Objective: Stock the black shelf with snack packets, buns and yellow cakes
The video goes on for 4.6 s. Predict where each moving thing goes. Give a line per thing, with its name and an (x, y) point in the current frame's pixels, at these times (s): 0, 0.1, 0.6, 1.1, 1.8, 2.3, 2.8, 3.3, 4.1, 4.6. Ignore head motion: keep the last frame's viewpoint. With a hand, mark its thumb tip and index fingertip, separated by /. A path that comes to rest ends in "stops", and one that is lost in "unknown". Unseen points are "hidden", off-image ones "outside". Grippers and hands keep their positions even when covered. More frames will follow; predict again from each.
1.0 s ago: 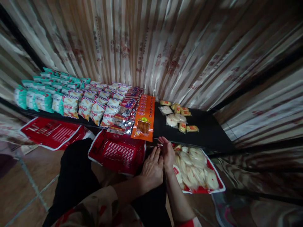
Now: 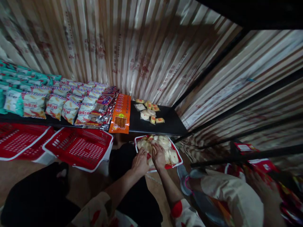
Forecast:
round white wrapped bun: hidden hidden hidden (178, 154) (185, 163) (194, 161) (185, 144) (185, 143) (160, 112) (145, 104)
left hand: (146, 160)/(149, 153) (149, 161)/(152, 155) (161, 165)/(161, 158) (171, 172)/(171, 165) (157, 177)/(154, 170) (161, 169)/(159, 163) (170, 149)/(168, 148) (181, 142)/(174, 141) (158, 112)/(154, 114) (144, 104)/(141, 106)
right hand: (153, 149)/(152, 144) (156, 149)/(154, 144) (159, 148)/(158, 149) (180, 148)/(175, 147) (184, 151)/(179, 151) (193, 149)/(189, 151) (184, 136)/(180, 138) (184, 136)/(177, 134) (163, 111)/(160, 109) (140, 107)/(137, 100)

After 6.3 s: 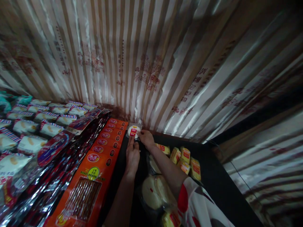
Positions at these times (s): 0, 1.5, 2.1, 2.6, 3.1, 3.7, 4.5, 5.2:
round white wrapped bun: (168, 191) (173, 198) (182, 179) (143, 151) (134, 136) stops
round white wrapped bun: (160, 191) (160, 191) (160, 191) (160, 191) (160, 191) (160, 191) (160, 191) (166, 197)
left hand: (137, 143)/(135, 135) (148, 177)/(151, 172) (154, 168)/(155, 161) (138, 150)/(138, 146) (135, 149)/(136, 142) (135, 149)/(137, 142) (138, 153)/(141, 148) (152, 179)/(158, 178)
right hand: (137, 132)/(137, 135) (180, 217)/(168, 189) (190, 181)/(179, 169) (145, 149)/(148, 147) (136, 137)/(138, 136) (136, 136)/(138, 133) (141, 140)/(143, 134) (174, 208)/(166, 196)

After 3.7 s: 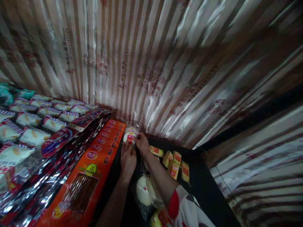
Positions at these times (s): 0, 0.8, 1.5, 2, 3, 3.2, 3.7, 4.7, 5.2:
round white wrapped bun: (152, 189) (152, 189) (157, 189) (157, 176) (130, 148) (129, 144) stops
left hand: (132, 149)/(135, 143) (135, 153)/(137, 148) (147, 177)/(151, 177) (146, 172)/(148, 165) unknown
right hand: (134, 137)/(135, 135) (138, 141)/(140, 136) (165, 203)/(159, 192) (169, 174)/(161, 171) (133, 147)/(136, 144) (133, 144)/(134, 142) (133, 143)/(133, 139) (146, 199)/(144, 189) (140, 205)/(135, 187)

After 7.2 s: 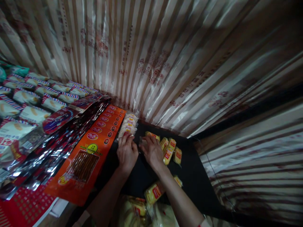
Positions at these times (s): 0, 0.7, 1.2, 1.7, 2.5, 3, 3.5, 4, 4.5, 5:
round white wrapped bun: (143, 144) (139, 156) (152, 164) (135, 164) (124, 144) stops
left hand: (132, 143)/(135, 137) (132, 155)/(136, 151) (147, 165)/(141, 155) (128, 160)/(126, 149) (124, 159)/(125, 147) (130, 179)/(138, 172) outside outside outside outside
right hand: (141, 145)/(141, 139) (143, 164)/(140, 151) (161, 165)/(157, 165) (139, 167)/(140, 168) (129, 143)/(131, 142) (146, 162)/(143, 158) outside outside outside/(164, 223) outside/(155, 221)

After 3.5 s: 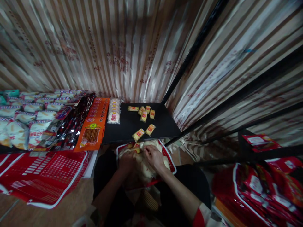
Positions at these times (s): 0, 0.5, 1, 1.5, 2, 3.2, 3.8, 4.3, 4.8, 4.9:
round white wrapped bun: hidden hidden hidden (146, 157) (147, 154) (119, 132) (114, 123) stops
left hand: (133, 158)/(135, 156) (131, 162)/(133, 162) (137, 165)/(138, 164) (142, 168)/(143, 157) (144, 161)/(145, 149) (118, 141)/(115, 132) (117, 135)/(117, 127) (118, 134)/(118, 125) (127, 142)/(131, 136) (133, 150)/(137, 143)
right hand: (146, 150)/(143, 149) (146, 166)/(143, 164) (150, 154)/(150, 147) (146, 156)/(145, 149) (150, 152)/(145, 151) (122, 131)/(124, 132) (118, 122)/(118, 123) (119, 121)/(119, 120) (131, 136)/(127, 135) (138, 143)/(134, 142)

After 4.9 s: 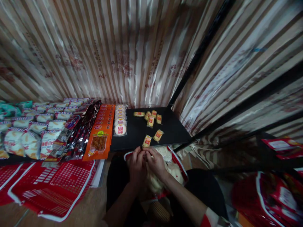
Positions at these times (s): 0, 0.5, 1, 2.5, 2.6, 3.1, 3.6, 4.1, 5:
round white wrapped bun: hidden hidden (158, 173) (122, 138) (122, 138) stops
left hand: (141, 159)/(145, 151) (154, 180)/(153, 168) (154, 176)/(154, 167) (123, 149)/(123, 140) (123, 148)/(123, 139) (123, 146)/(123, 138) (124, 148)/(125, 140) (149, 179)/(152, 172) (153, 178)/(154, 178)
right hand: (147, 152)/(142, 151) (161, 176)/(158, 167) (165, 171)/(159, 169) (124, 136)/(126, 137) (124, 135)/(126, 137) (124, 133)/(125, 133) (128, 135)/(129, 133) (160, 171)/(158, 167) (162, 181)/(160, 183)

